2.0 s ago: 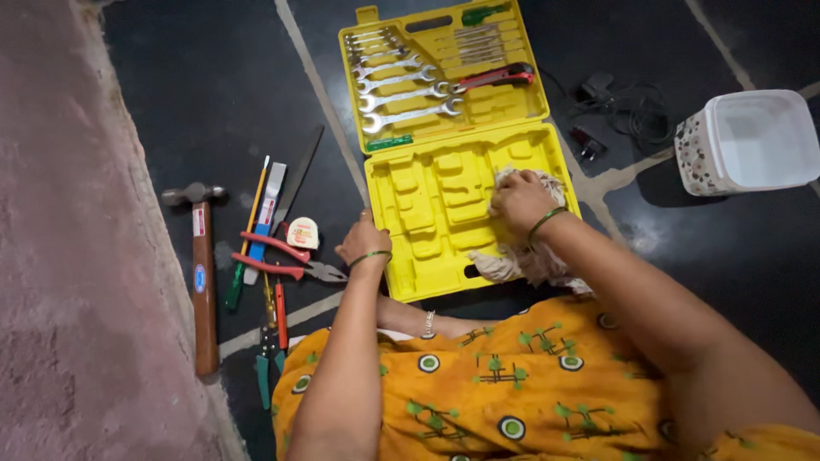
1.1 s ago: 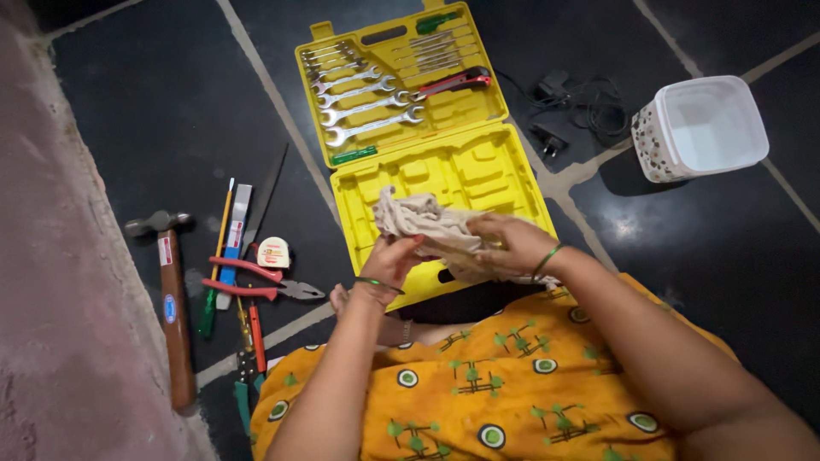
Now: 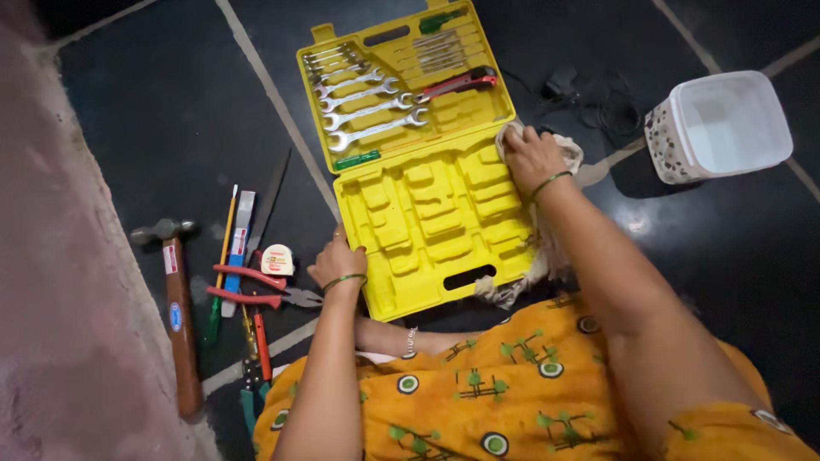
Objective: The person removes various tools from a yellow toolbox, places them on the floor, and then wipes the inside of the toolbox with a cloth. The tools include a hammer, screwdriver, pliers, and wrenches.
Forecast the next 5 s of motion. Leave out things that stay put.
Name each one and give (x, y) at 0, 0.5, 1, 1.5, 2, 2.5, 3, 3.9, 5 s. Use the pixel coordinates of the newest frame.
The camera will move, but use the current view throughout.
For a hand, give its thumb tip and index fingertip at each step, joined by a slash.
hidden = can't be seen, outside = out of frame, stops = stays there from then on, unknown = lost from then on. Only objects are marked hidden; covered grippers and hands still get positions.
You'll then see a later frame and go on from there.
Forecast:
beige cleaning cloth: (545, 224) (536, 251) (529, 250) (525, 259) (534, 242) (527, 260) (501, 276) (500, 272) (512, 267)
right hand: (515, 160)/(512, 151) (532, 219)/(528, 216) (497, 196)/(475, 176) (473, 212)/(458, 191) (521, 192)/(520, 183) (509, 224)/(496, 199) (472, 219)/(459, 198) (475, 233)/(478, 226) (511, 255)/(504, 242)

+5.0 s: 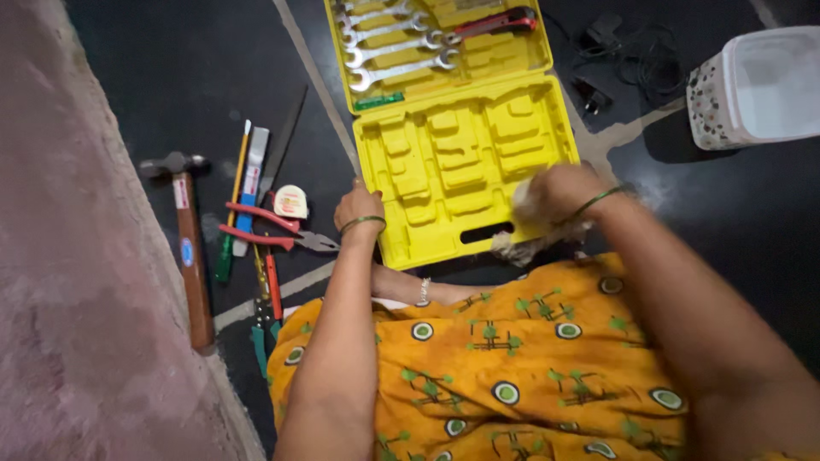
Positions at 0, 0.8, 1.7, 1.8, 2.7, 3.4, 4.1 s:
beige cleaning cloth: (538, 230) (563, 217) (711, 175) (755, 176) (615, 175) (623, 172) (627, 173)
right hand: (539, 218)/(532, 205) (568, 185)/(567, 173) (726, 183)/(770, 145) (751, 175)/(791, 143) (548, 230)/(547, 220) (552, 219)/(560, 214) (569, 232)/(573, 213)

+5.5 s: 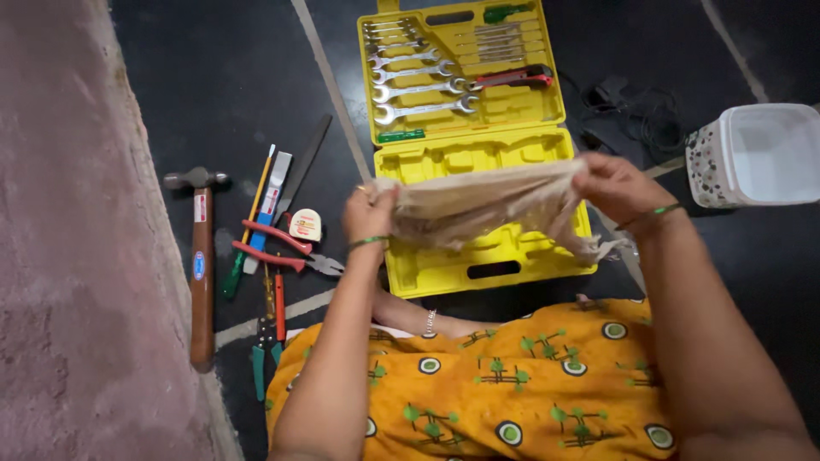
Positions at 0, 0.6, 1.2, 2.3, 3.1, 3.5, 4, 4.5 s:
beige cleaning cloth: (487, 207) (454, 194) (447, 202) (478, 190) (454, 193) (486, 187) (467, 189) (453, 170)
left hand: (394, 186)/(392, 188) (387, 213)/(375, 191) (381, 206)/(382, 199) (385, 216)/(377, 196) (378, 228)/(371, 199) (379, 227)/(372, 199) (382, 224)/(374, 194) (377, 220)/(374, 196)
right hand: (578, 180)/(564, 174) (418, 163)/(406, 143) (491, 150)/(486, 142) (543, 133)/(542, 131) (490, 157)/(479, 146) (576, 141)/(579, 135) (498, 161)/(490, 154) (371, 165)/(363, 157)

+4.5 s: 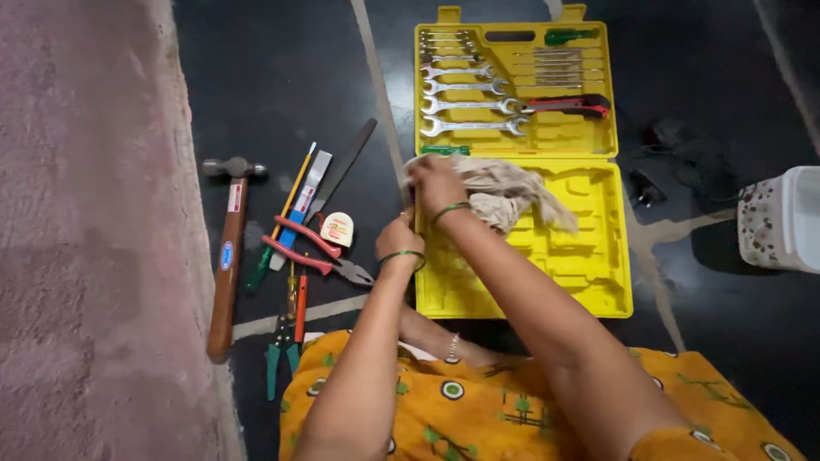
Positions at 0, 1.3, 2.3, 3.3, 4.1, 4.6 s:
beige cleaning cloth: (497, 192) (480, 206) (479, 231) (602, 250) (544, 253) (546, 257)
left hand: (414, 232)/(414, 208) (407, 218)/(412, 213) (430, 230)/(422, 210) (436, 239)/(423, 210) stops
right hand: (417, 178)/(410, 169) (495, 187)/(477, 173) (462, 311)/(441, 304) (724, 216)/(729, 210) (544, 203)/(529, 186) (607, 184)/(611, 166)

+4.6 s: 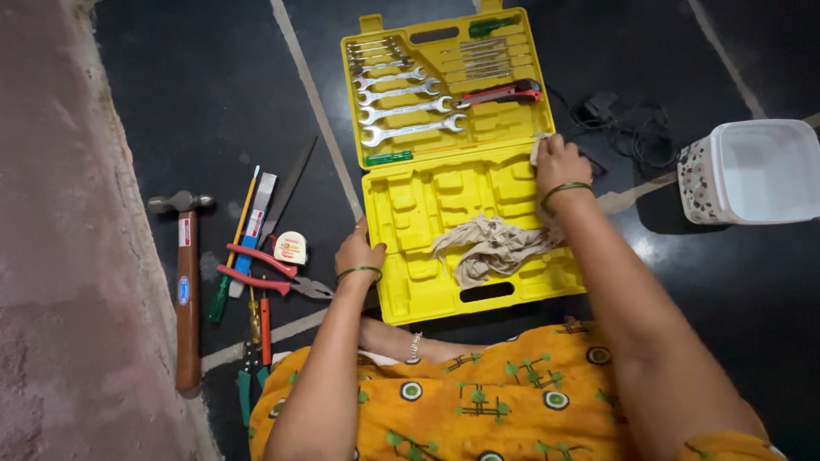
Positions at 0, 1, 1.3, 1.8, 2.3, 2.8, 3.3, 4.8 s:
beige cleaning cloth: (500, 243) (522, 246) (509, 247) (508, 244) stops
right hand: (545, 164)/(546, 146) (623, 210)/(615, 192) (513, 179)/(500, 169) (486, 196)/(483, 189) (475, 177)/(480, 176) (491, 179)/(499, 172) (483, 177)/(479, 170) (483, 182)/(479, 172)

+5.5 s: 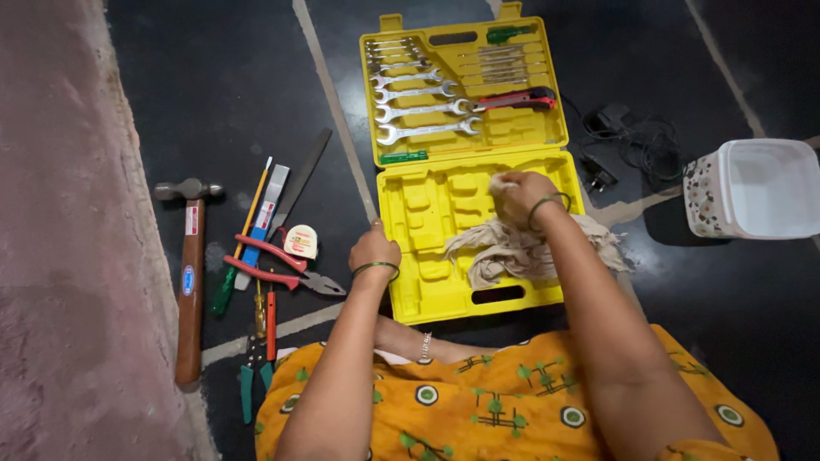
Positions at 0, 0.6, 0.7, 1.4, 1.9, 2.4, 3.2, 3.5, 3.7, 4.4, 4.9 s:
beige cleaning cloth: (523, 246) (522, 245) (521, 244) (529, 230) (524, 234) (526, 230) (526, 229) (518, 237) (523, 227) (496, 237) (512, 227)
right hand: (502, 196)/(500, 186) (497, 200)/(499, 196) (501, 201)/(506, 198) (450, 189)/(447, 182) (454, 204)/(444, 201) (445, 199)/(430, 193) (443, 188)/(432, 180) (443, 197)/(440, 193) (442, 182)/(426, 174) (453, 184)/(434, 179) (432, 191)/(424, 185)

